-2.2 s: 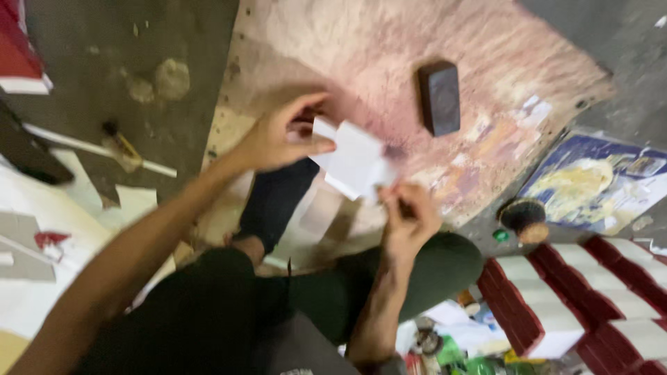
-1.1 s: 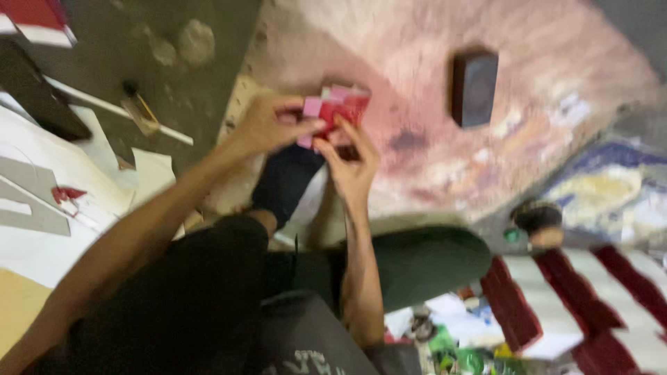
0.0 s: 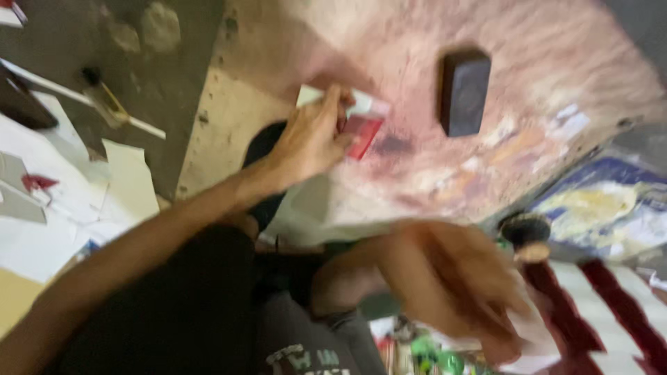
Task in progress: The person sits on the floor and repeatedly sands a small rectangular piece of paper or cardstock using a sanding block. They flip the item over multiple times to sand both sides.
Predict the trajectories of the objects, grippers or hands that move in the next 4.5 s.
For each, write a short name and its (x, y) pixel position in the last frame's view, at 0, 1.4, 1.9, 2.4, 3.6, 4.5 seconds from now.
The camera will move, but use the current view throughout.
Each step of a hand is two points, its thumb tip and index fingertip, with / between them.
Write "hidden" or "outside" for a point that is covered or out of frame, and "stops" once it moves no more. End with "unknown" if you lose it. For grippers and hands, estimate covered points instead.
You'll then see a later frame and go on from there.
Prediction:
stack of red and white cardstock pieces: (352, 120) (361, 108) (356, 111) (350, 109) stops
dark rectangular sanding block: (465, 93) (465, 93) (465, 93) (465, 93) (441, 121) (402, 138)
left hand: (355, 133)/(347, 94) (371, 129)/(360, 85) (324, 132)/(358, 96) (319, 182)/(365, 142) (335, 180)/(363, 137) (325, 158)/(336, 124)
right hand: (433, 200)/(473, 195) (433, 161)/(434, 149) (356, 131)/(366, 136) (435, 215)/(451, 195) (432, 110)/(475, 109) (381, 130)/(424, 121)

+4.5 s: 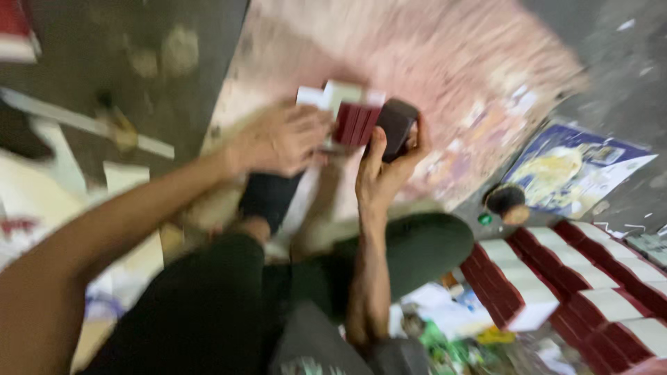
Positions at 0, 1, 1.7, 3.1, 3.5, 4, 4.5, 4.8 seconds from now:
stack of red and white cardstock pieces: (342, 115) (348, 132) (305, 154) (313, 123) (328, 122) (343, 127) (345, 126) (350, 126)
dark rectangular sanding block: (394, 128) (439, 91) stops
left hand: (324, 159)/(330, 128) (319, 140)/(320, 121) (270, 158)/(301, 146) (305, 129)/(309, 115) (326, 139)/(318, 124) (345, 139)/(332, 128) (350, 136)/(338, 122) (355, 132)/(340, 118)
right hand: (374, 125)/(409, 112) (346, 158)/(376, 132) (312, 188)/(343, 131) (308, 149)/(319, 131) (322, 150)/(338, 124) (362, 157)/(369, 138) (414, 121)/(418, 107) (521, 264)/(527, 242)

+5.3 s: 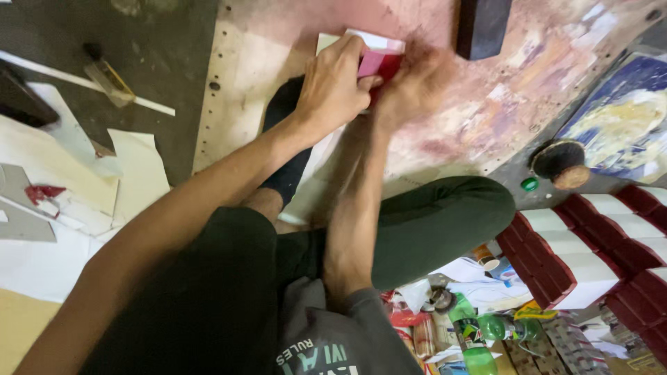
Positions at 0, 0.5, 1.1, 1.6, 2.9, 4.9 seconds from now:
stack of red and white cardstock pieces: (370, 63) (362, 64) (359, 69) (365, 67) (351, 65) hidden
dark rectangular sanding block: (483, 25) (483, 25) (483, 25) outside (408, 69) (481, 20)
left hand: (375, 77)/(361, 54) (328, 96)/(364, 56) (337, 144)/(374, 90) (347, 135)/(372, 85) (331, 125)/(338, 80) outside
right hand: (459, 75)/(447, 68) (370, 90)/(379, 89) (431, 68)/(434, 76) outside (397, 68)/(435, 49) outside

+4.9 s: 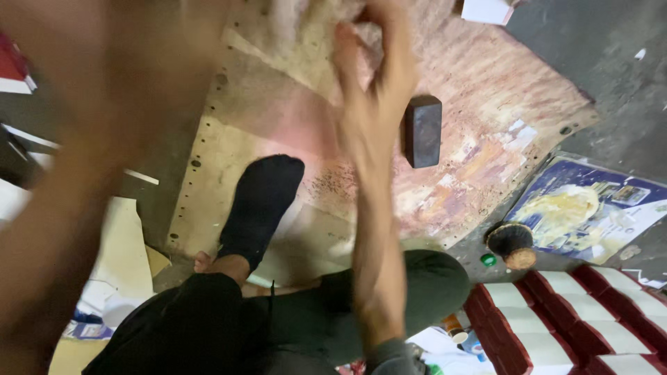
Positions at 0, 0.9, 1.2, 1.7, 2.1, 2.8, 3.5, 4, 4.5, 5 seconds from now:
stack of red and white cardstock pieces: hidden (288, 184) (286, 183) (323, 152) (311, 149) (323, 153) (327, 154) (326, 152) (329, 153) (330, 148)
left hand: (184, 22)/outside (251, 190)/(273, 180) (247, 193)/(274, 177) (298, 188)/(310, 156) (300, 161)/(293, 150) (302, 201)/(333, 178) (315, 201)/(343, 172) (328, 210)/(359, 183) (308, 232)/(347, 190) (318, 226)/(346, 181)
right hand: (352, 51)/(361, 11) (324, 210)/(323, 163) (305, 208)/(332, 175) (337, 175)/(345, 176) (308, 174)/(315, 166) (340, 175)/(351, 149) (390, 134)/(450, 128) (391, 141)/(437, 129) (396, 169)/(429, 155) (381, 159)/(387, 146)

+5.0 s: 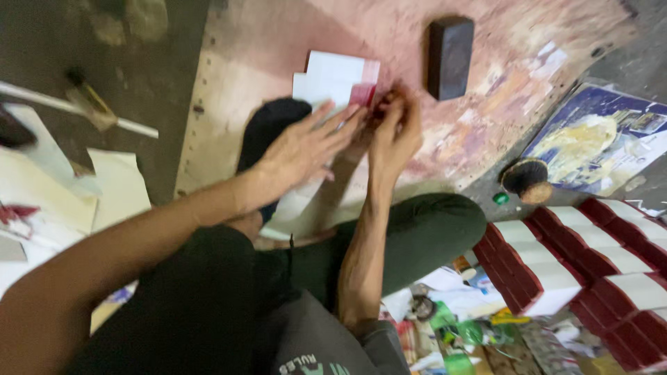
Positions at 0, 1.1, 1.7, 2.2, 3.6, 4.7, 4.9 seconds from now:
stack of red and white cardstock pieces: (337, 89) (343, 94) (341, 92) (338, 93) (358, 102) (294, 124) (300, 130)
dark rectangular sanding block: (449, 57) (448, 53) (396, 101) (367, 85) (442, 57) stops
left hand: (328, 176)/(356, 124) (344, 140)/(381, 87) (331, 145)/(335, 73) (330, 147)/(318, 56) (330, 110)/(338, 87) (251, 143)/(284, 117) (266, 140)/(292, 123)
right hand: (394, 97)/(398, 82) (421, 49)/(477, 33) (380, 93)/(411, 76) (350, 92)/(390, 69) (343, 115)/(400, 83) (314, 168)/(329, 106) (315, 167)/(333, 99)

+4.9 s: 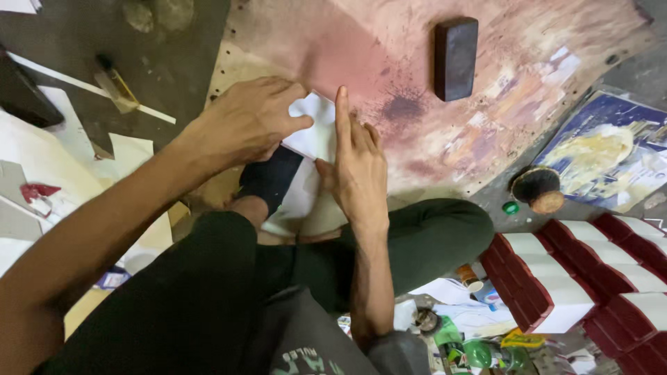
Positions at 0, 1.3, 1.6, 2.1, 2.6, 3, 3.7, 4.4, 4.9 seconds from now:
stack of red and white cardstock pieces: (313, 127) (327, 89) (326, 92) (349, 88) (342, 91) (348, 86) (358, 92) (333, 84) (347, 89)
left hand: (280, 135)/(305, 120) (321, 108)/(310, 92) (318, 110)/(319, 94) (356, 108)/(351, 81) (351, 111)/(349, 82) (359, 102)/(349, 76) (370, 98)/(356, 57) (325, 146)/(362, 117) (325, 166)/(361, 111)
right hand: (325, 166)/(346, 98) (320, 122)/(326, 109) (316, 122)/(331, 92) (374, 131)/(378, 89) (411, 39)/(434, 25) (433, 72)/(447, 66) (524, 224)/(527, 197) (348, 115)/(373, 104) (425, 72)/(432, 76)

